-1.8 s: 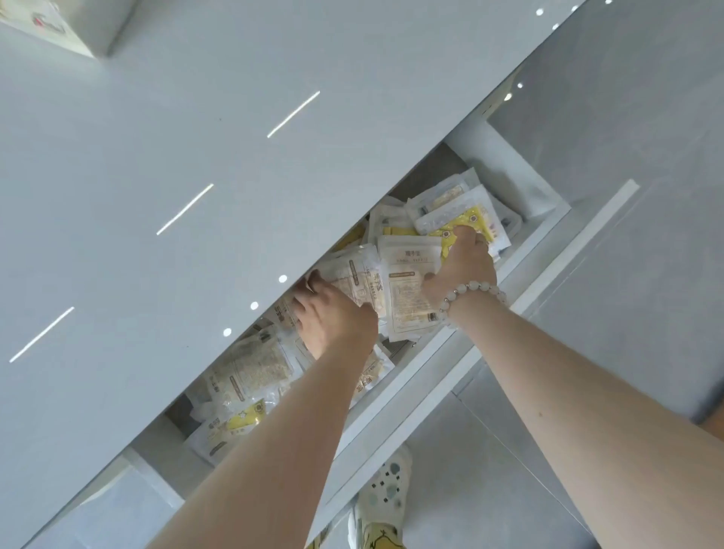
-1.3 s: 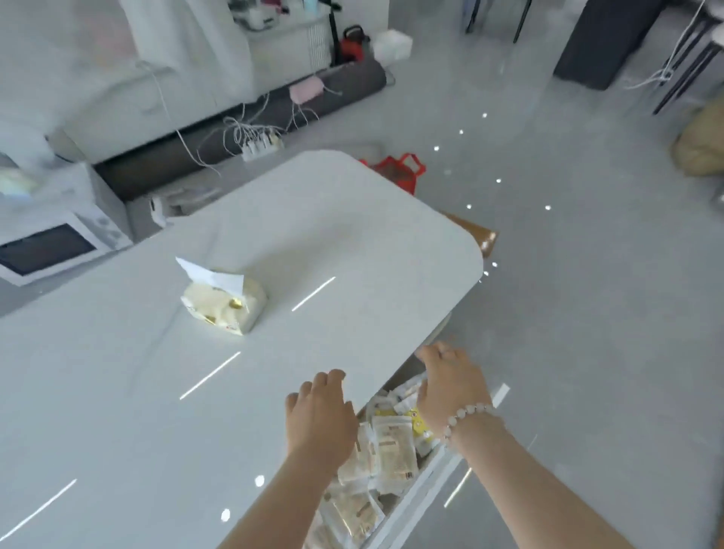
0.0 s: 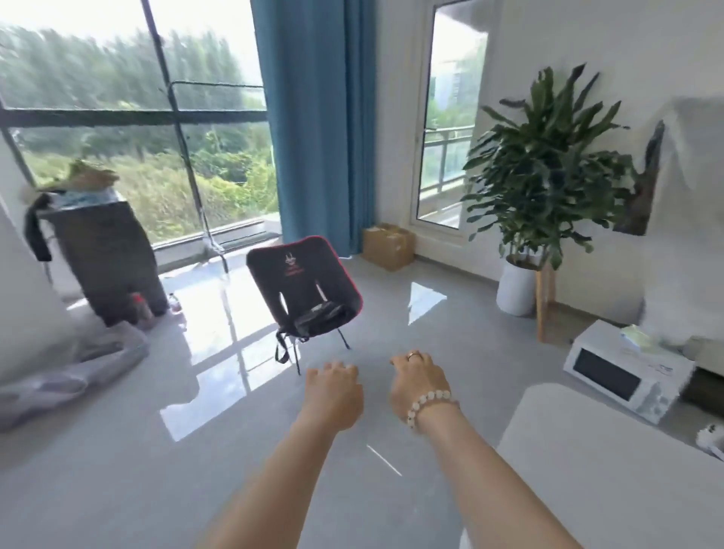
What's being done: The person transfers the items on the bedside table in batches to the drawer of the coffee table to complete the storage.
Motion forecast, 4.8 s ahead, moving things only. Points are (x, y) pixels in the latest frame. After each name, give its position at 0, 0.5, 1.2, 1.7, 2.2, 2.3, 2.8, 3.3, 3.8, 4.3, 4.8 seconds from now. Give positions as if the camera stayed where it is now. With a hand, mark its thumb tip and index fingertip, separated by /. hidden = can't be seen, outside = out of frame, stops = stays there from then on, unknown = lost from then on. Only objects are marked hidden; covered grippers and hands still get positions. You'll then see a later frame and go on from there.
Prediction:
left hand: (357, 374)/(353, 363) outside outside outside outside outside outside outside outside outside outside
right hand: (404, 372)/(395, 354) (58, 423)/(59, 409) outside outside outside outside outside outside outside outside outside

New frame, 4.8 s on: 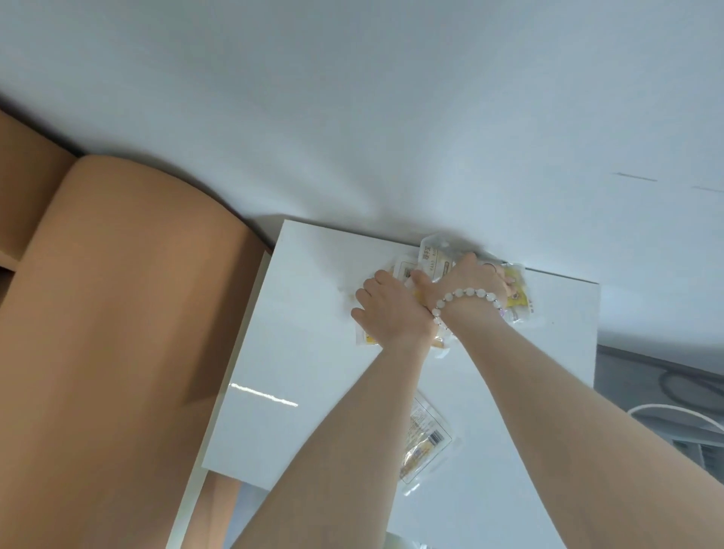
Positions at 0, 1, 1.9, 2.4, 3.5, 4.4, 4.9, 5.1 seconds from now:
bunch of yellow snack packets: (405, 297) (400, 326) (421, 338) hidden hidden hidden hidden hidden
bunch of yellow snack packets: (492, 285) (501, 341) outside hidden hidden hidden hidden hidden
left hand: (412, 285)/(384, 284) (398, 335)/(380, 324) (469, 375)/(411, 318) unknown
right hand: (412, 268)/(470, 265) (505, 363)/(498, 361) outside/(685, 404) unknown

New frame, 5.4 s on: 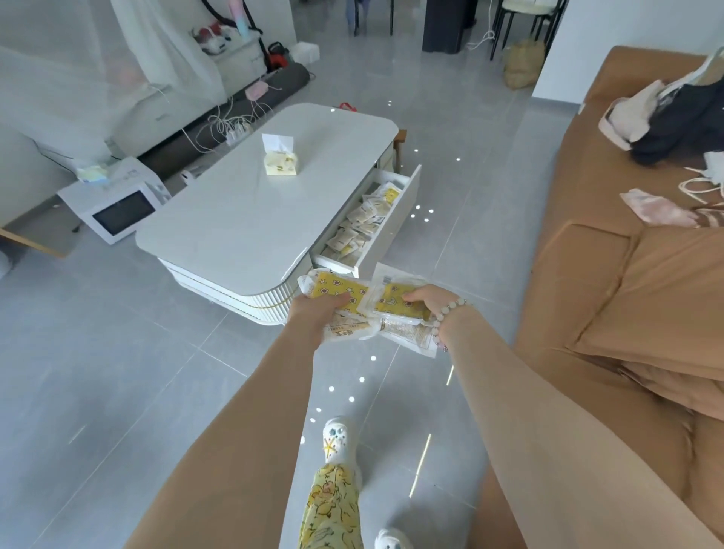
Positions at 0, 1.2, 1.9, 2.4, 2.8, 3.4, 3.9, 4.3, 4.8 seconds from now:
bunch of yellow snack packets: (338, 301) (335, 180) (353, 142) (358, 181) (364, 208) (358, 214) (357, 211) hidden hidden
bunch of yellow snack packets: (402, 306) (375, 194) (383, 156) (384, 197) (381, 205) (378, 213) (379, 213) (379, 213) hidden
left hand: (354, 299)/(340, 297) (343, 175)/(336, 180) (361, 137)/(352, 143) (363, 178)/(360, 181) (368, 206)/(362, 213) (362, 211)/(349, 217) (363, 213)/(353, 217) (369, 158)/(368, 161) (427, 91)/(427, 95)
right hand: (402, 298)/(410, 309) (368, 177)/(376, 188) (379, 135)/(385, 147) (378, 184)/(389, 192) unknown

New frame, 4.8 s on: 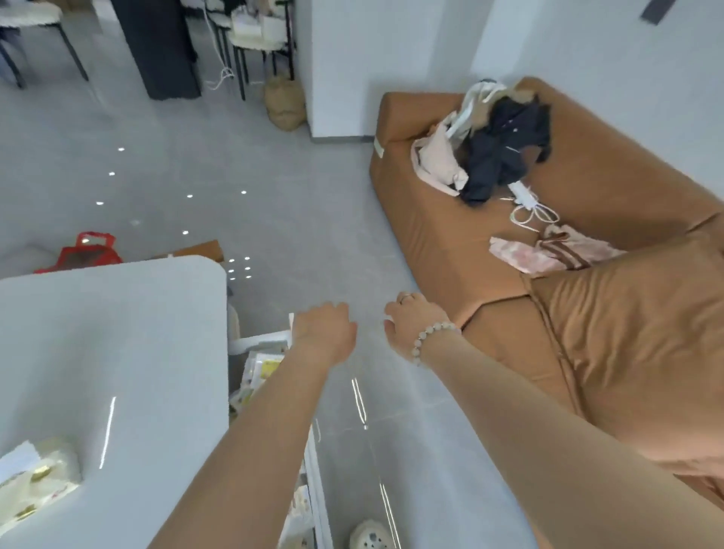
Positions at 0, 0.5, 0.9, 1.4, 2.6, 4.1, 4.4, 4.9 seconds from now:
left hand: (353, 316)/(342, 308) (713, 437)/(674, 415) outside unknown
right hand: (384, 312)/(387, 304) outside outside unknown

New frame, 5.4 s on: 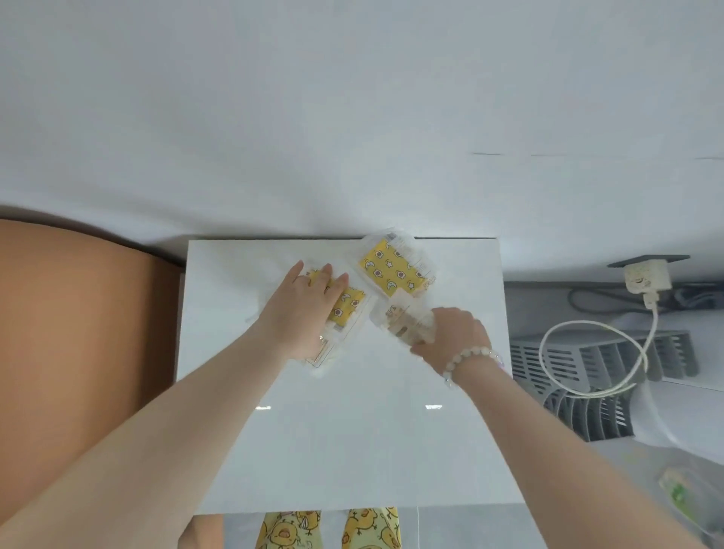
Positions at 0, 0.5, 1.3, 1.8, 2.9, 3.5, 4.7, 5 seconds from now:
small stack of yellow and beige packets: (338, 301) (334, 296) (264, 276) (239, 288) (257, 287) (620, 357) hidden hidden
stack of beige printed packets: (409, 323) (389, 263) (412, 279) (293, 332) (358, 362) outside hidden hidden
left hand: (311, 327)/(345, 268) (291, 319)/(315, 283) (224, 291)/(254, 259) (199, 305)/(222, 267) (250, 304)/(249, 305) outside/(670, 298) unknown
right hand: (412, 339)/(428, 328) (380, 274)/(416, 244) (389, 289)/(415, 287) (281, 340)/(305, 321) (331, 354)/(354, 360) outside unknown

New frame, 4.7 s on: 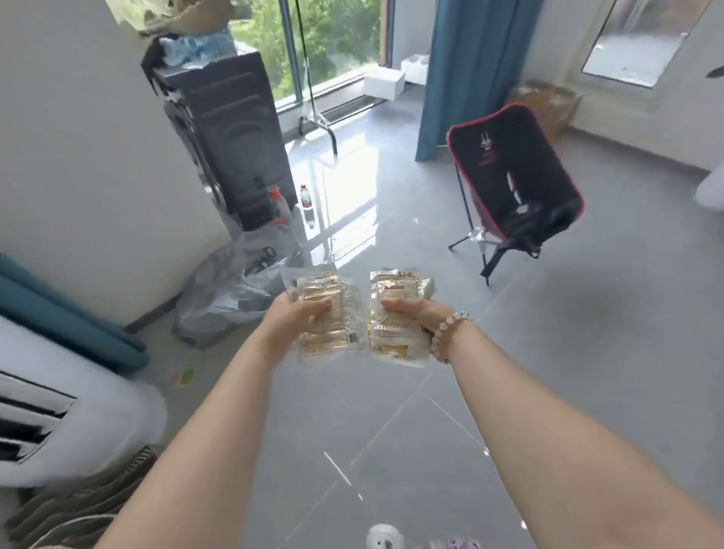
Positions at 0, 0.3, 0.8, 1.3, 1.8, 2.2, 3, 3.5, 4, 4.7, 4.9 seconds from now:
small stack of yellow and beige packets: (326, 314) (444, 301) (635, 299) outside outside outside outside outside outside hidden outside
stack of beige printed packets: (399, 316) (508, 322) (701, 351) outside outside outside hidden hidden hidden hidden hidden
left hand: (331, 303)/(317, 292) (448, 295)/(448, 288) (652, 295)/(647, 294) outside outside outside unknown
right hand: (372, 307)/(378, 312) (488, 313)/(490, 316) (696, 315)/(667, 335) outside outside outside unknown

